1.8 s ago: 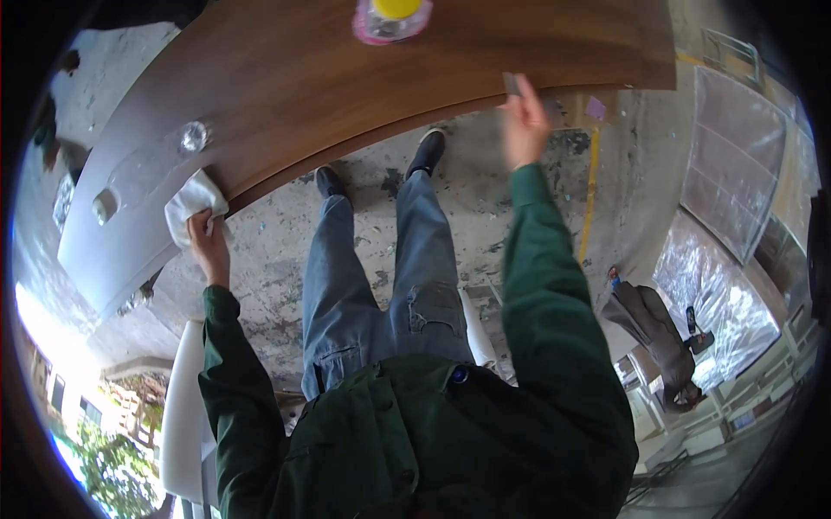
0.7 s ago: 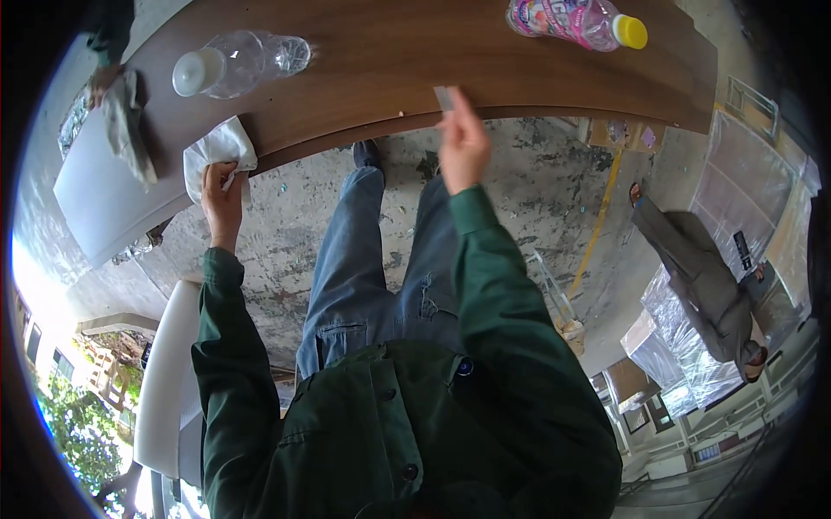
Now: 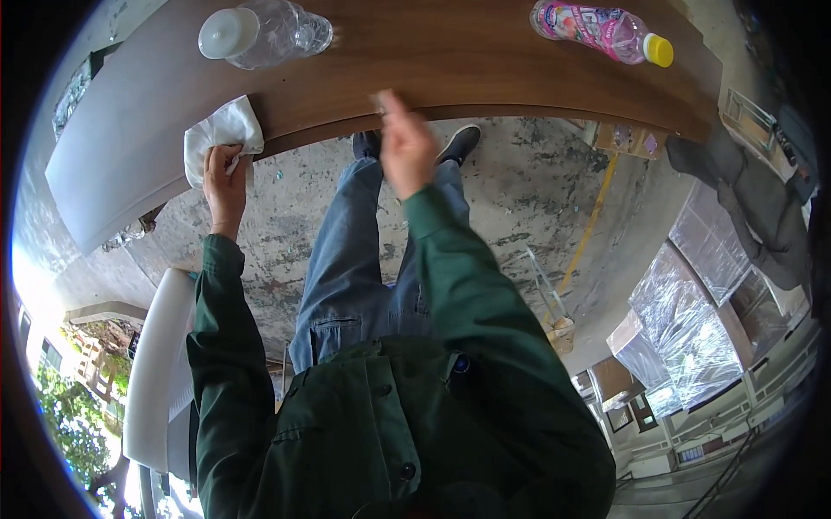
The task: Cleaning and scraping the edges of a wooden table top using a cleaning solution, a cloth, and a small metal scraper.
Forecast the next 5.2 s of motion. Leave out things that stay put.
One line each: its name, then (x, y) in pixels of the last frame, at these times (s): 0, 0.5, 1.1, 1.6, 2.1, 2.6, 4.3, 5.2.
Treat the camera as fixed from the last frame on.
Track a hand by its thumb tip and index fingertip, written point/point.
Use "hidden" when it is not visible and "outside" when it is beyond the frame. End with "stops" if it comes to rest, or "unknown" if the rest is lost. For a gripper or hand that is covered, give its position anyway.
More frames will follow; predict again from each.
white cloth: (222, 138) (220, 141) (225, 138) (222, 138) (385, 86) (626, 95) (340, 197) (458, 195)
small metal scraper: (379, 104) (368, 105) (358, 112) (345, 127) (502, 170) hidden hidden (706, 192)
left hand: (244, 155)/(236, 152) (241, 158)/(234, 155) (245, 154)/(237, 151) (242, 157)/(235, 152) (417, 112)/(414, 107) (646, 127)/(650, 120) (334, 189)/(333, 191) (450, 182)/(447, 182)
right hand: (394, 122)/(391, 97) (388, 127)/(378, 96) (378, 129)/(370, 101) (359, 136)/(353, 113) (502, 182)/(507, 163) (597, 195)/(600, 184) (601, 169)/(597, 163) (697, 186)/(703, 184)

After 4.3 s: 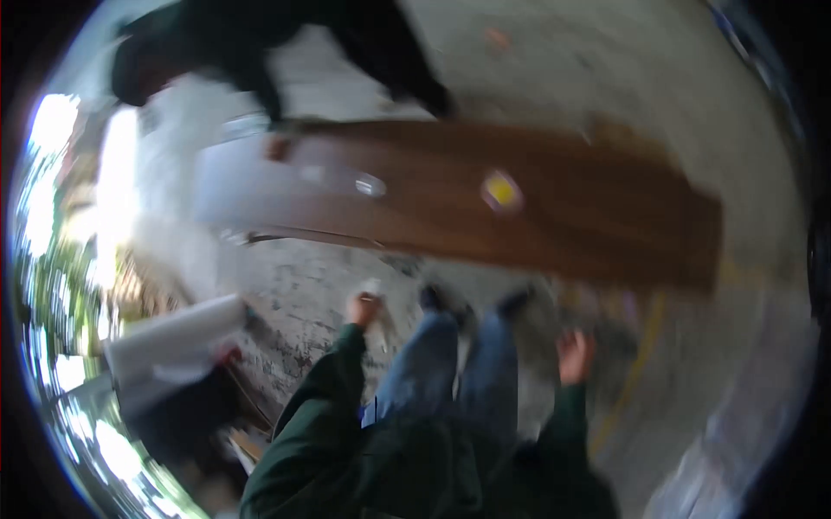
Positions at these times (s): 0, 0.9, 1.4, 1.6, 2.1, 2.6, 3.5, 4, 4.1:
white cloth: (377, 305) (459, 340) (472, 320) (467, 307) (396, 323) (375, 283) (373, 292) (357, 277) (362, 270)
pink bottle with yellow cap: (501, 192) (501, 192) (501, 192) (501, 192) (476, 230) (400, 321) (400, 336) (437, 285) (452, 266)
left hand: (375, 297)/(374, 299) (455, 327)/(455, 328) (459, 326)/(461, 326) (447, 317)/(452, 315) (391, 315)/(394, 306) (360, 298)/(371, 288) (358, 303)/(372, 294) (351, 290)/(359, 281) (361, 282)/(367, 274)
right hand: (577, 335)/(575, 330) (712, 362)/(720, 359) (576, 270)/(585, 247) (512, 237)/(527, 191) (490, 241)/(492, 209) (419, 327)/(422, 303) (410, 338)/(418, 335) (449, 303)/(449, 271) (462, 283)/(464, 250)

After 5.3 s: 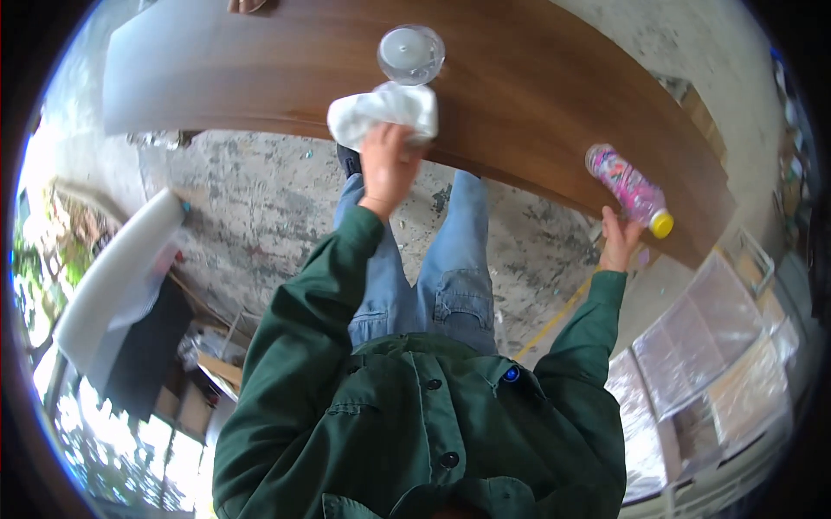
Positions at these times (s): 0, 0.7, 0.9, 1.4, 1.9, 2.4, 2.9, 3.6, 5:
white cloth: (383, 114) (267, 90) (341, 97) (279, 91) (248, 92) (247, 92) (250, 91) (249, 89) (317, 86)
small metal scraper: hidden (554, 177) (500, 146) (486, 144) (503, 154) (497, 158) (468, 152) (320, 113) (390, 175)
left hand: (420, 148)/(413, 134) (293, 119)/(284, 108) (364, 132)/(367, 117) (304, 119)/(295, 108) (267, 113)/(257, 104) (262, 113)/(252, 104) (263, 113)/(255, 103) (263, 111)/(256, 100) (327, 115)/(328, 103)
right hand: (602, 211)/(623, 199) (545, 186)/(566, 174) (493, 163)/(512, 144) (481, 162)/(498, 141) (495, 168)/(513, 153) (490, 170)/(506, 157) (461, 165)/(477, 151) (328, 132)/(327, 107) (393, 188)/(398, 170)

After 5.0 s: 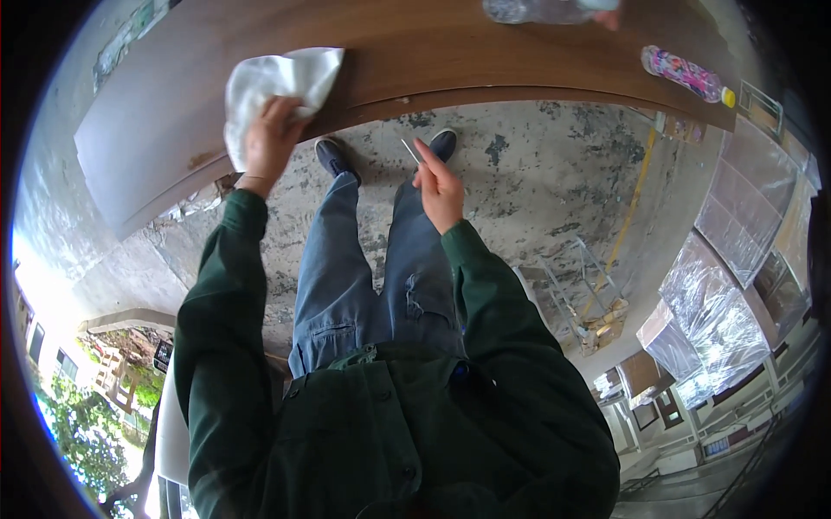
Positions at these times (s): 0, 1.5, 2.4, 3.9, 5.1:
white cloth: (275, 93) (464, 51) (265, 104) (148, 190) (118, 205)
small metal scraper: (412, 152) (544, 172) (509, 101) (250, 137) (261, 121)
left hand: (304, 119)/(298, 104) (477, 93)/(488, 74) (288, 131)/(296, 114) (174, 194)/(164, 179) (132, 216)/(124, 213)
right hand: (422, 165)/(418, 141) (545, 186)/(545, 166) (511, 119)/(518, 92) (262, 152)/(249, 129) (261, 147)/(258, 119)

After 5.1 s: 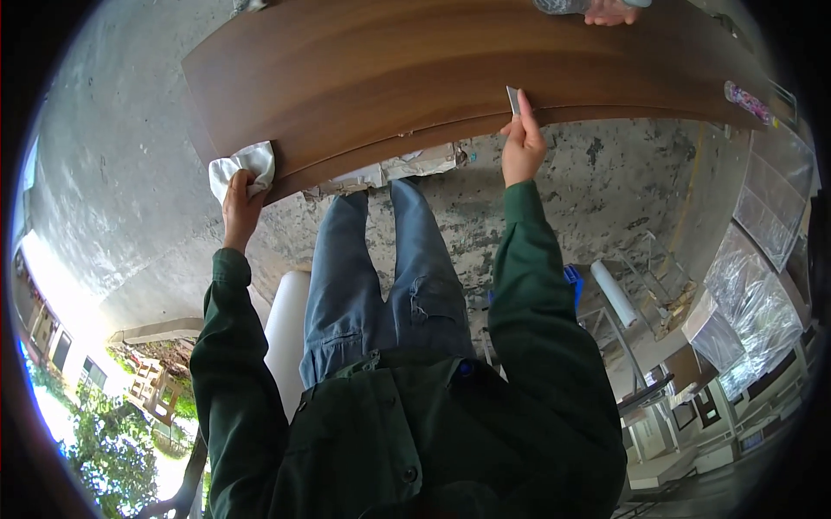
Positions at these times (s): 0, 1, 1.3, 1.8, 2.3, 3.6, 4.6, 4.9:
white cloth: (243, 170) (253, 257) (260, 259) (258, 259) (254, 262) (420, 85) (467, 91) (404, 106)
small metal scraper: (514, 100) (436, 125) (283, 167) (277, 171) (289, 204) hidden (518, 198) (499, 196)
left hand: (265, 186)/(252, 181) (238, 245)/(237, 248) (251, 249)/(248, 254) (246, 248)/(246, 251) (241, 251)/(242, 254) (448, 128)/(453, 106) (508, 125)/(509, 110) (447, 135)/(445, 119)
right hand: (507, 125)/(512, 97) (418, 148)/(426, 119) (309, 184)/(285, 165) (298, 186)/(279, 164) (294, 216)/(292, 192) (465, 217)/(466, 212) (517, 203)/(513, 204) (498, 204)/(496, 204)

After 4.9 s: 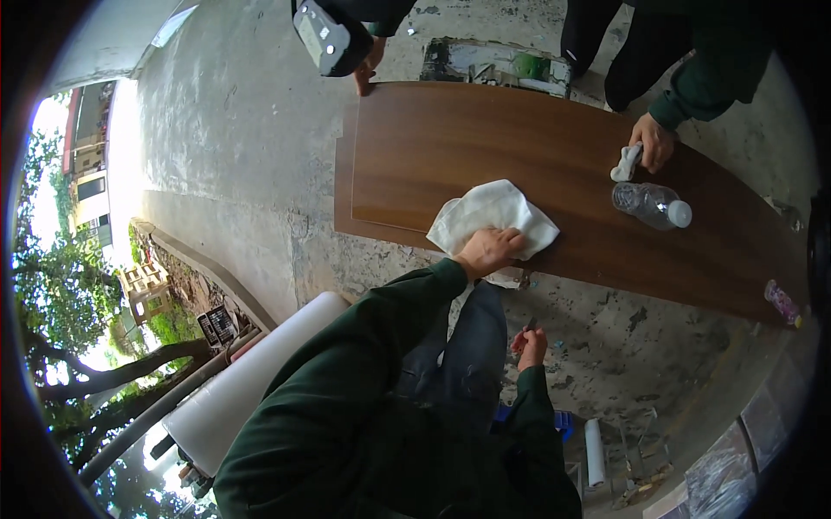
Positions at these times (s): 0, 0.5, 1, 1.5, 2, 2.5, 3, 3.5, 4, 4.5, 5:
white cloth: (492, 221) (396, 205) (397, 198) (559, 238) (683, 272) (354, 258) (490, 232) (334, 233) (373, 226) (363, 147) (345, 213)
small metal scraper: (530, 323) (500, 314) (475, 307) (543, 339) (578, 372) (575, 345) (556, 318) (529, 303) (515, 299) (514, 323) (517, 322)
left hand: (513, 258)/(517, 245) (417, 241)/(418, 226) (412, 234)/(407, 221) (558, 267)/(570, 262) (683, 297)/(690, 293) (315, 240)/(312, 235) (519, 253)/(510, 233) (326, 209)/(319, 208) (389, 219)/(378, 223) (419, 153)/(396, 129) (380, 239)/(379, 214)
right hand: (527, 329)/(525, 328) (493, 314)/(487, 315) (468, 309)/(462, 311) (538, 341)/(531, 342) (574, 370)/(568, 368) (562, 338)/(553, 337) (552, 321)/(545, 322) (528, 309)/(522, 310) (510, 306)/(505, 309) (508, 329)/(503, 331) (511, 329)/(507, 330)

